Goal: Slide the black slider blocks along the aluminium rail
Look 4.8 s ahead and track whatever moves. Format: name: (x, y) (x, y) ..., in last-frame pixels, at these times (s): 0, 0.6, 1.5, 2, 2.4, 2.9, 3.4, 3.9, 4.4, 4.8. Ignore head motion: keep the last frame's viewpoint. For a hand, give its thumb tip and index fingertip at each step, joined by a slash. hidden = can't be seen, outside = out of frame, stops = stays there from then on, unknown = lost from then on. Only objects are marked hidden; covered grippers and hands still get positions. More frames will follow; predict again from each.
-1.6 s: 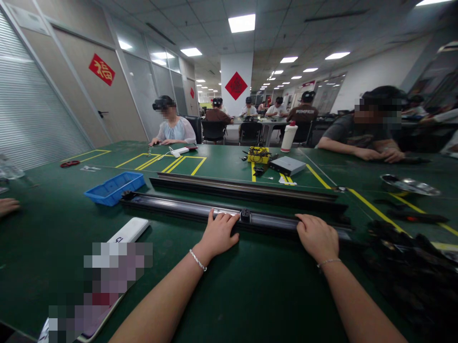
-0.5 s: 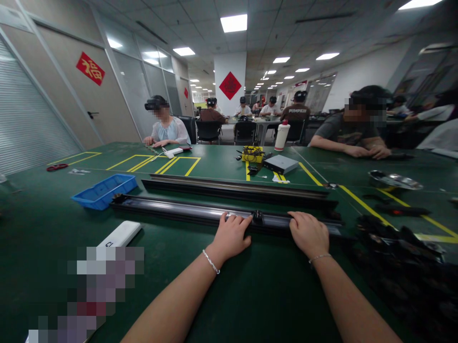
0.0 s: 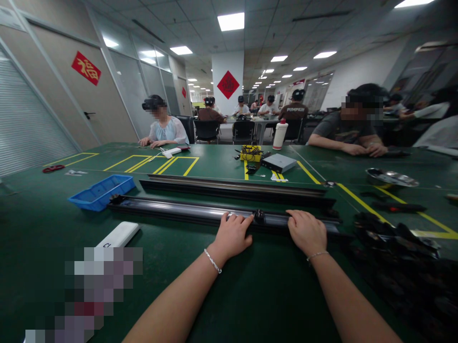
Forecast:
black slider block: (259, 217) (262, 217) (274, 218) (281, 219) (286, 218) (298, 219) (320, 220) (340, 221) (346, 221) (357, 226)
left hand: (251, 235)/(254, 217) (254, 236)/(255, 218) (265, 239)/(267, 219) (265, 241)/(270, 219) (265, 243)/(269, 218) (264, 242)/(266, 217) stops
right hand: (292, 217)/(287, 212) (293, 218)/(287, 212) (291, 215)/(285, 210) (275, 217)/(277, 212) (284, 219)/(285, 215) (296, 220)/(298, 215) (316, 221)/(324, 214) (338, 223)/(341, 215) (346, 225)/(343, 216) (359, 227)/(357, 220)

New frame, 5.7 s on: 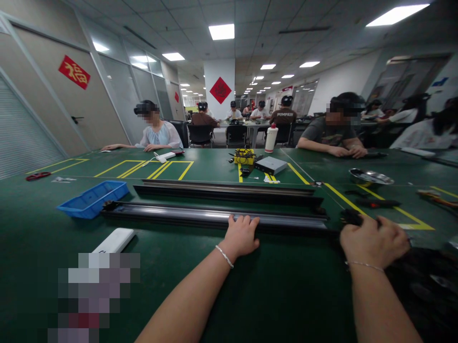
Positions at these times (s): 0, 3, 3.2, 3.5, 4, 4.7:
black slider block: (110, 207) hidden (120, 206) (122, 205) (126, 206) (144, 208)
right hand: (354, 224)/(359, 212) (311, 222)/(313, 214) stops

